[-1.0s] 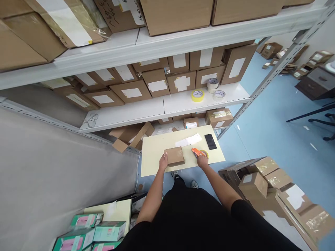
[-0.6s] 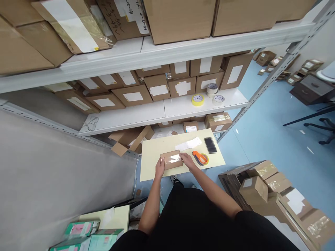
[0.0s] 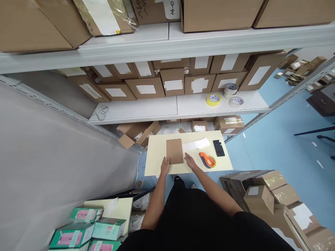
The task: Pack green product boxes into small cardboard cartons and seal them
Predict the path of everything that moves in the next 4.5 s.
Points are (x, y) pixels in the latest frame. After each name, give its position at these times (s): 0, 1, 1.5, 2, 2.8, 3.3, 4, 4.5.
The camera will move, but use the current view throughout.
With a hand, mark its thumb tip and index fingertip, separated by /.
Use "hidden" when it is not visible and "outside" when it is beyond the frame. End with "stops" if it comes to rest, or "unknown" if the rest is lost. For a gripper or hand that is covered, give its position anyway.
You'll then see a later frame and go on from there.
white shipping label: (189, 146) (193, 145) (191, 145) (196, 152) (195, 144) (196, 143) (182, 141) (184, 142)
left hand: (169, 158)/(166, 155) (190, 144)/(191, 144) (191, 141)/(193, 141) unknown
right hand: (184, 156)/(183, 152) (194, 149)/(195, 144) (196, 144)/(195, 138) (196, 139)/(196, 140) (216, 152)/(215, 149) (211, 147)/(208, 143) (204, 138)/(201, 138) (193, 148)/(191, 147)

